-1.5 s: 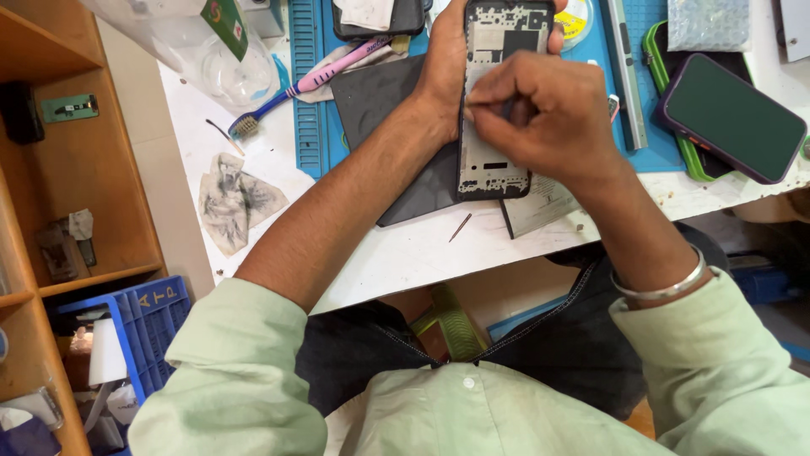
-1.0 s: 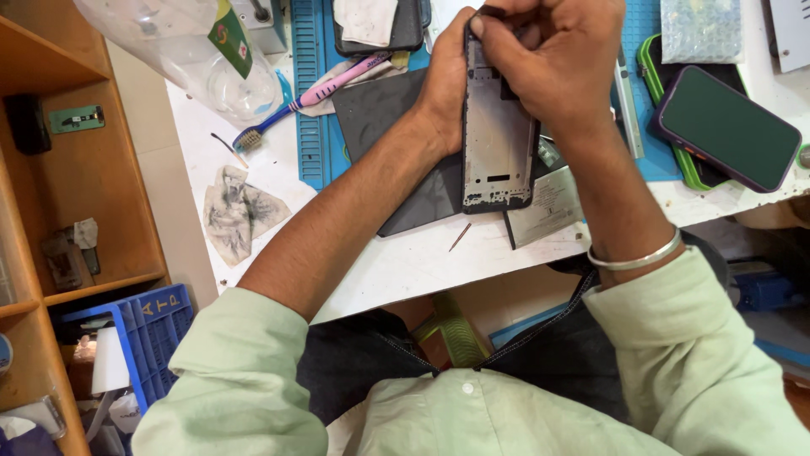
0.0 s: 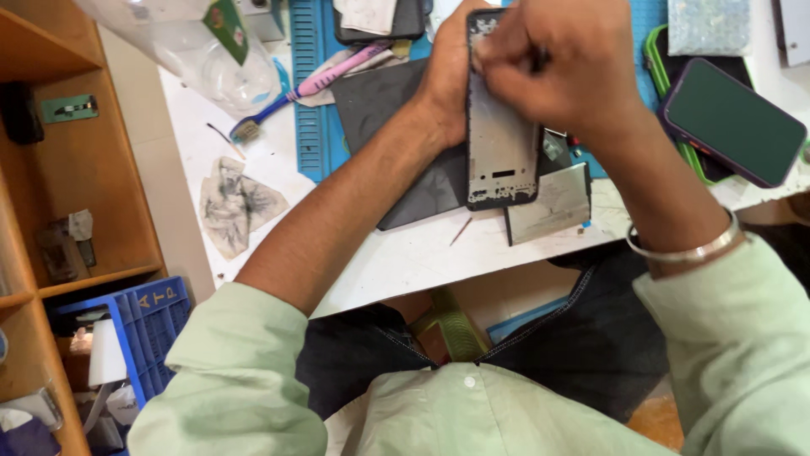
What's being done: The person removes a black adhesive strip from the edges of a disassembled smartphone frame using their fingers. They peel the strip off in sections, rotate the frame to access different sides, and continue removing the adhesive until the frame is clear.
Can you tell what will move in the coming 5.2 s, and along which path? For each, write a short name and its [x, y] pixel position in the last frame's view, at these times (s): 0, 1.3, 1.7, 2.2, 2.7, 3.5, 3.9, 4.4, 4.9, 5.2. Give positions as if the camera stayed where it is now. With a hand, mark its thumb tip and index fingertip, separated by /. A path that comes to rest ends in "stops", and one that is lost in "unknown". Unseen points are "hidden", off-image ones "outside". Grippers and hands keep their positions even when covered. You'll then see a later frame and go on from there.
disassembled smartphone frame: [505, 111] [509, 113] [510, 100] [514, 105] [513, 113] [512, 91] [512, 101] [507, 101] stops
left hand: outside/[525, 33] [477, 2]/[529, 28] outside/[535, 22] outside/[522, 15] [493, 8]/[511, 32] outside outside/[563, 2] outside/[547, 6] outside/[553, 10] outside/[548, 29]
right hand: [497, 61]/[508, 62] [491, 41]/[497, 34] [503, 32]/[515, 25] outside [501, 5]/outside [498, 97]/[497, 90] [488, 119]/[489, 111] [495, 123]/[494, 115] [480, 185]/[479, 177] [480, 190]/[479, 180]

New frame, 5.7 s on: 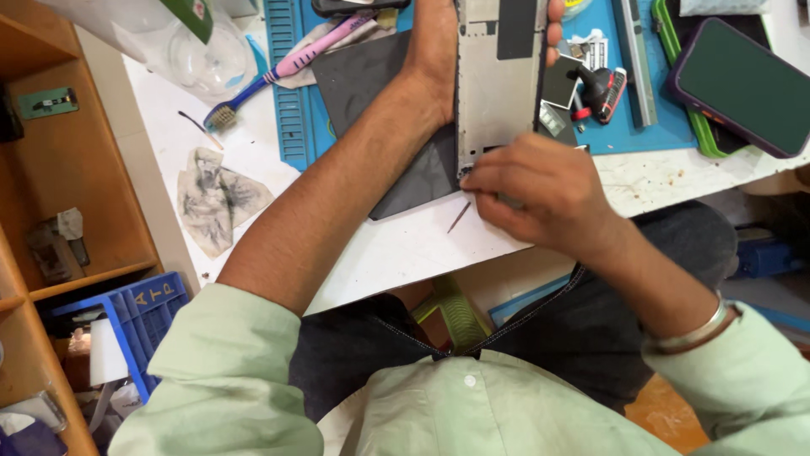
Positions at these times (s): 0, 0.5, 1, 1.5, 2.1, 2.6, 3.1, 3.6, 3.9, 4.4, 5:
disassembled smartphone frame: [500, 79] [501, 78] [503, 79] [498, 79] [422, 71] [355, 141] [461, 342] outside outside outside outside
left hand: outside outside/[553, 6] outside outside outside [184, 159]/[205, 51] [302, 320]/[379, 230] outside/[448, 407] outside outside/[477, 368] outside/[504, 345]
right hand: [482, 191]/[477, 180] [486, 201]/[469, 189] [495, 188]/[460, 187] [503, 186]/[473, 182] [514, 192]/[497, 181] [450, 217]/[433, 200] [456, 267]/[449, 278] [602, 439]/[611, 417] outside outside [495, 426]/[489, 451]

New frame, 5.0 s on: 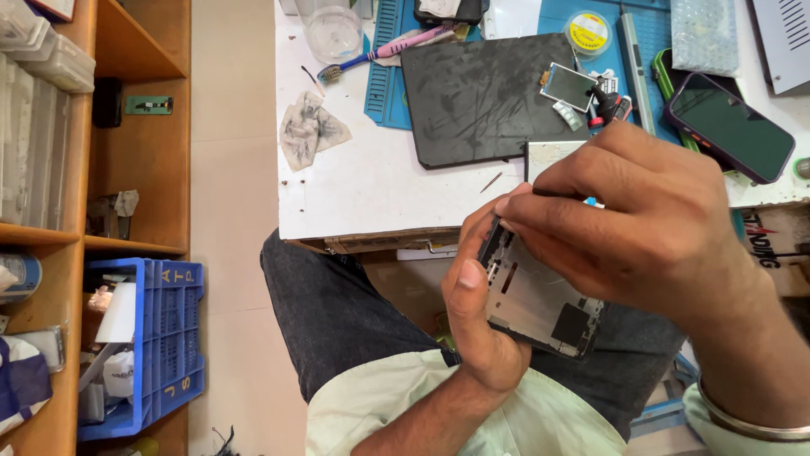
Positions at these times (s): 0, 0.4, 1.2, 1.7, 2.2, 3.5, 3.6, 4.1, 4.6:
disassembled smartphone frame: [542, 285] [532, 277] [480, 292] [468, 303] [468, 309] [499, 292] [506, 294] [508, 291] [511, 277]
left hand: [466, 268]/[521, 197] [443, 249]/[508, 188] [421, 311]/[449, 199] [429, 321]/[464, 214] [414, 322]/[478, 225] [425, 289]/[518, 232] [417, 282]/[521, 226] [399, 277]/[530, 233] [413, 248]/[530, 226]
right hand: [515, 221]/[514, 203] [536, 163]/[556, 158] [482, 262]/[490, 238] [476, 254]/[490, 232] [469, 264]/[480, 244] [495, 268]/[502, 256] [502, 260]/[512, 248] [501, 266]/[510, 252] [503, 250]/[511, 242]

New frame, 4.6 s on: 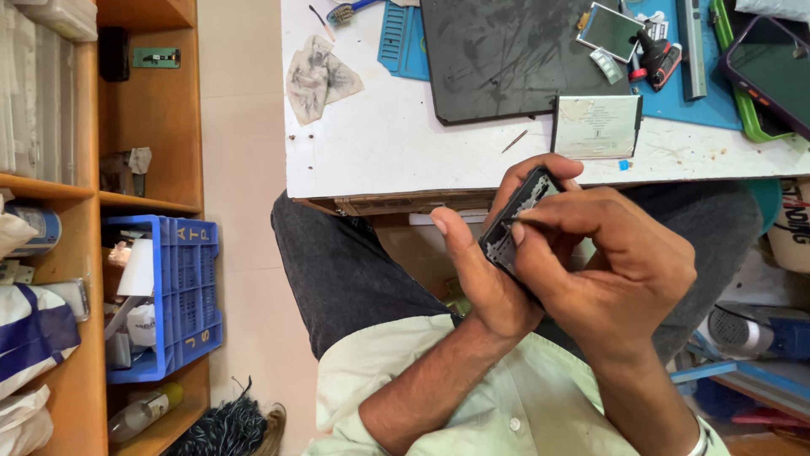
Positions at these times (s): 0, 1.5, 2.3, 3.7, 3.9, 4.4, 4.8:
disassembled smartphone frame: [538, 247] [539, 243] [552, 235] [558, 237] [558, 257] [560, 253] [558, 241]
left hand: [429, 213]/[562, 190] [452, 209]/[554, 179] [472, 206]/[573, 179] [475, 202]/[575, 179] [486, 210]/[581, 173] [491, 201]/[586, 187] [483, 196]/[587, 178]
right hand: [530, 217]/[540, 208] [561, 186]/[572, 182] [542, 231]/[549, 227] [543, 220]/[561, 221] [564, 196]/[575, 202] [562, 214]/[567, 216] [553, 221]/[559, 222]

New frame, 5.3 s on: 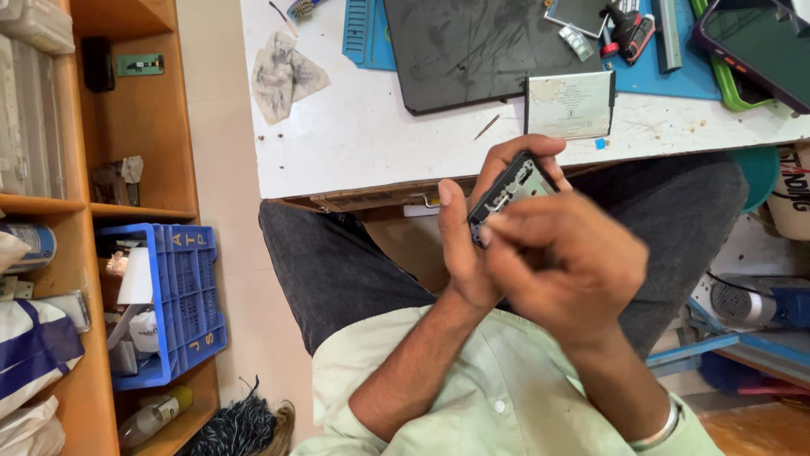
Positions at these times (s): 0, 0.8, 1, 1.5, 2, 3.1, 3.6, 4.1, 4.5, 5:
disassembled smartphone frame: [525, 222] [526, 260] [522, 256] [526, 255] [527, 256] [532, 268] [523, 284] [520, 293] [523, 288] [519, 280]
left hand: [438, 183]/[553, 158] [463, 171]/[562, 135] [466, 178]/[557, 129] [474, 178]/[560, 128] [479, 176]/[569, 132] [491, 163]/[584, 149] [495, 184]/[544, 214] [508, 176]/[561, 215] [515, 170]/[582, 209] [512, 168]/[577, 203]
right hand: [515, 200]/[521, 207] [501, 210]/[517, 201] [516, 197]/[530, 195] [509, 199]/[526, 199] [518, 208]/[535, 199] [526, 192]/[537, 194] [528, 208]/[540, 201] [528, 224]/[539, 216] [527, 220]/[537, 215] [527, 215]/[534, 210]

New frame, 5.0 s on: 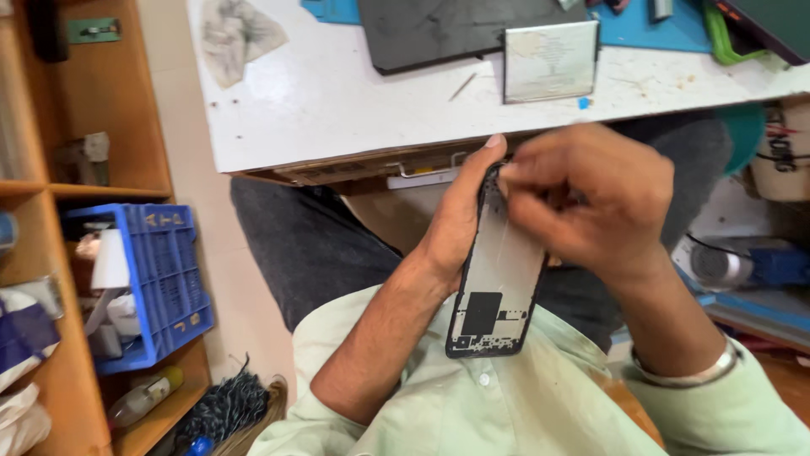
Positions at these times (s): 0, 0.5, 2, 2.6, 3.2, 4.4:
disassembled smartphone frame: [501, 260] [497, 251] [488, 218] [485, 219] [498, 215] [504, 149]
left hand: [491, 140]/[562, 176] [480, 143]/[560, 156] [445, 79]/[563, 105] [463, 92]/[567, 96] [473, 87]/[570, 99] [449, 105]/[531, 54]
right hand: [506, 190]/[512, 185] [496, 201]/[504, 190] [465, 253]/[467, 243] [465, 263]/[467, 260] [472, 255]/[476, 245] [513, 191]/[538, 182]

